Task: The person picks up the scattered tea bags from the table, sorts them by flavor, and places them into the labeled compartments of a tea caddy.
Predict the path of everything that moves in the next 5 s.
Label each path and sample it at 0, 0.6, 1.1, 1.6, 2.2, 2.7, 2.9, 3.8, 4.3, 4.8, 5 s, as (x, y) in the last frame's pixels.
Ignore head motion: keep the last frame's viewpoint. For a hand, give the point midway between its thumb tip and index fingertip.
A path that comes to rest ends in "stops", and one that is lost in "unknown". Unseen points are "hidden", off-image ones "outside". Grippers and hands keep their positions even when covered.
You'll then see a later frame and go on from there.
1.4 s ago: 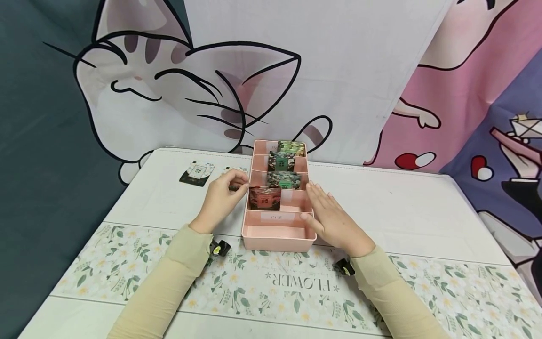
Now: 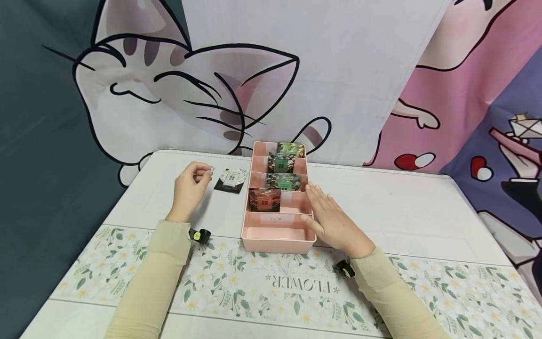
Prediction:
white and black tea bag packet: (196, 175) (196, 175) (196, 175) (200, 174) (200, 175) (200, 176) (199, 174) (211, 168) (224, 166) (236, 168) (245, 176)
left hand: (207, 169) (186, 167) (183, 165) (190, 170) (187, 168) (187, 169) (185, 169) (195, 163) (206, 161) (217, 166) (226, 172)

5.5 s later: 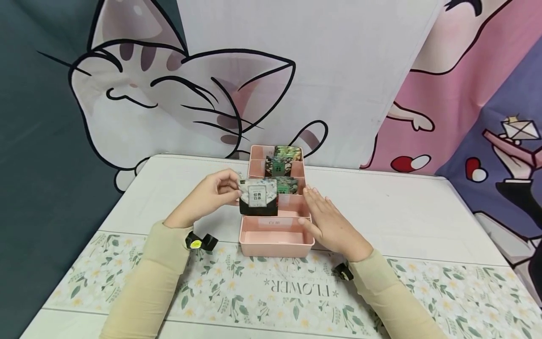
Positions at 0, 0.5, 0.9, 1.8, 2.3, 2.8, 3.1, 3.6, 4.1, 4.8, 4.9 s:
white and black tea bag packet: (258, 197) (266, 211) (263, 218) (262, 232) stops
left hand: (240, 191) (249, 206) (245, 212) (236, 201) (220, 179) (211, 178) (213, 176) (220, 175) (222, 179) (212, 175) (212, 175)

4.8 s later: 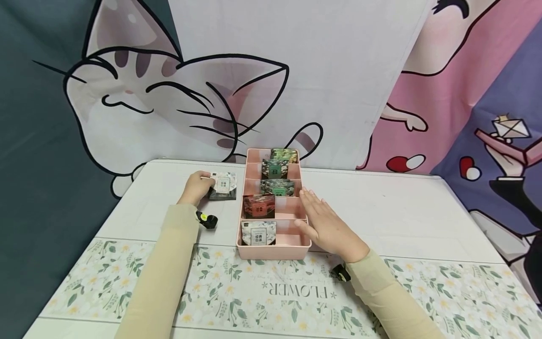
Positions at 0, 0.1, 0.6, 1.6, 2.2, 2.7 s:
white and black tea bag packet: (223, 186) (222, 186) (221, 186) (222, 177) (228, 175) hidden
left hand: (209, 178) (208, 179) (205, 177) (204, 167) (211, 162) unknown

